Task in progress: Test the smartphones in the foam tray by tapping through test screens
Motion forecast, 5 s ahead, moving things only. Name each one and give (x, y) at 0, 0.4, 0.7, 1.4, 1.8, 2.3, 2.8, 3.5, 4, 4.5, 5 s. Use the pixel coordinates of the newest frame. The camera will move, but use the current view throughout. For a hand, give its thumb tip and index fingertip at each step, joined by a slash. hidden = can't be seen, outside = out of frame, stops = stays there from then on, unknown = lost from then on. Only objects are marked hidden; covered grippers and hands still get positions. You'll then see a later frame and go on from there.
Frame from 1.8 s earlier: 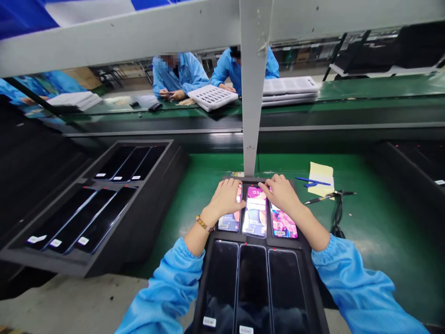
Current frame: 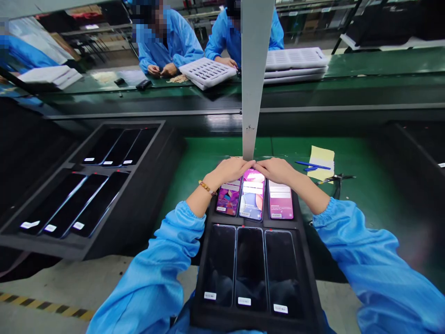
black smartphone with white label: (229, 192) (227, 191) (225, 206) (226, 203) stops
black smartphone with white label: (252, 194) (249, 192) (248, 208) (252, 201) stops
black smartphone with white label: (280, 194) (286, 196) (284, 208) (284, 202) (283, 201) stops
left hand: (254, 162)/(247, 172) (252, 156)/(242, 171) (252, 174)/(245, 182) (253, 176)/(245, 180) (252, 179)/(245, 179) (254, 197)/(250, 186) (229, 210)/(232, 207) (229, 212)/(230, 200) (220, 206)/(227, 203) (229, 194)/(237, 192) (219, 188)/(227, 189)
right hand: (253, 166)/(257, 173) (251, 160)/(262, 172) (251, 177)/(264, 187) (252, 173)/(262, 181) (264, 179)/(264, 176) (289, 226)/(284, 208) (263, 219)/(253, 210) (258, 230)/(243, 227) (289, 213)/(281, 202) (287, 198)/(277, 189) (269, 196)/(260, 190)

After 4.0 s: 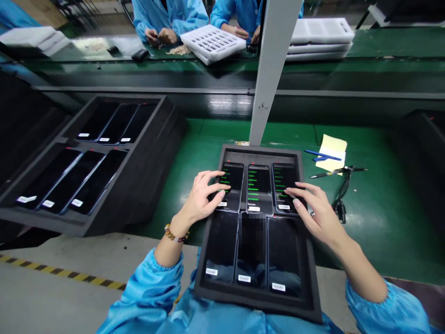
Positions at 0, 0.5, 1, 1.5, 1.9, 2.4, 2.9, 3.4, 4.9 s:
left hand: (223, 191)/(230, 188) (234, 179)/(242, 178) (223, 173)/(231, 174) (218, 176)/(227, 174) (222, 186)/(228, 182) (240, 210)/(248, 197) (250, 212)/(257, 196) (225, 193)/(230, 177) (239, 202)/(237, 171)
right hand: (295, 201)/(287, 190) (295, 187)/(284, 177) (275, 184)/(265, 177) (285, 186)/(275, 176) (271, 200)/(262, 188) (279, 210)/(269, 195) (274, 208)/(264, 193) (289, 202)/(278, 188) (312, 190)/(306, 176)

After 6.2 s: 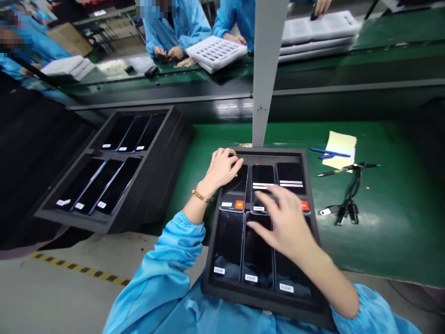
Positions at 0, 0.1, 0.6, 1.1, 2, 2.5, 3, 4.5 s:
black smartphone with white label: (234, 187) (234, 189) (226, 193) (193, 165) (223, 179) (235, 184) stops
left hand: (242, 161)/(240, 166) (245, 159)/(240, 168) (199, 157)/(224, 163) (189, 179)/(194, 159) (206, 163)/(230, 170) (234, 179)/(234, 168) (221, 198)/(228, 191) (222, 192)/(229, 183)
right hand: (256, 216)/(260, 191) (241, 220)/(242, 193) (234, 220)/(240, 189) (280, 214)/(310, 176) (329, 203)/(331, 184) (328, 203)/(328, 186) (307, 195)/(299, 181) (300, 191)/(289, 181)

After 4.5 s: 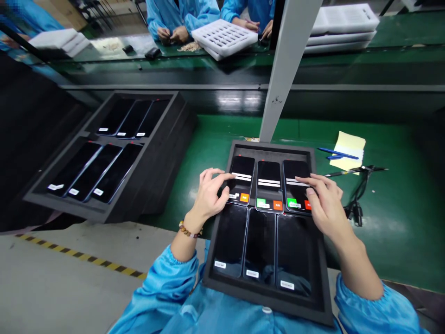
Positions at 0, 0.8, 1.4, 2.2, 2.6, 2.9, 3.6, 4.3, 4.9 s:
black smartphone with white label: (241, 181) (241, 181) (241, 181) (240, 180) (242, 172) (245, 161) (242, 175) (242, 175) (239, 171)
black smartphone with white label: (269, 186) (269, 186) (269, 186) (269, 184) (272, 178) (275, 171) (268, 184) stops
black smartphone with white label: (298, 186) (298, 186) (298, 186) (297, 185) (299, 177) (298, 168) (295, 182) stops
left hand: (227, 186)/(235, 177) (260, 161)/(258, 158) (259, 212)/(265, 179) (256, 207)/(259, 202) (257, 195)/(257, 192) (261, 181)/(259, 180) (244, 203)/(241, 191) (239, 162)/(243, 159) (260, 139)/(242, 150)
right hand: (309, 190)/(297, 180) (283, 160)/(279, 164) (275, 215)/(277, 182) (281, 211)/(275, 203) (287, 198)/(287, 194) (291, 184)/(290, 179) (291, 215)/(291, 200) (315, 198)/(307, 182) (336, 193)/(322, 180)

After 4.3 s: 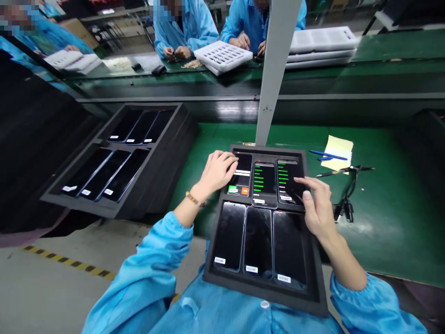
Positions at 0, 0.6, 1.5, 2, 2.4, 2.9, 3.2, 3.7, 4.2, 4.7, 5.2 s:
black smartphone with white label: (239, 176) (236, 173) (237, 186) stops
left hand: (236, 164)/(240, 162) (255, 144)/(239, 154) (219, 178)/(225, 176) (217, 191)/(223, 184) (224, 200)/(231, 195) (249, 177)/(247, 156) stops
right hand: (305, 194)/(297, 181) (324, 189)/(312, 179) (303, 198)/(292, 187) (295, 197)/(283, 187) (315, 191)/(303, 179) (278, 175)/(293, 163) (275, 172)/(286, 158) (275, 174)/(279, 156) (266, 174)/(283, 151) stops

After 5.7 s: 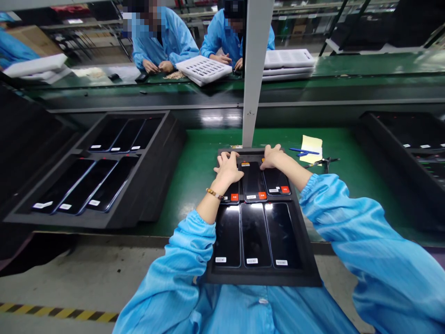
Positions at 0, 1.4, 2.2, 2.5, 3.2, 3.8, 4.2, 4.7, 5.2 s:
left hand: (239, 175)/(239, 158) (238, 175)/(240, 156) (234, 166)/(238, 162) (242, 166)/(244, 165) (213, 167)/(219, 162) (229, 157)/(231, 161) (250, 164)/(245, 156) (251, 166)/(243, 163) (215, 163)/(217, 162)
right hand: (257, 173)/(267, 150) (260, 161)/(265, 155) (259, 174)/(264, 157) (258, 166)/(264, 156) (283, 167)/(281, 161) (289, 172)/(286, 165) stops

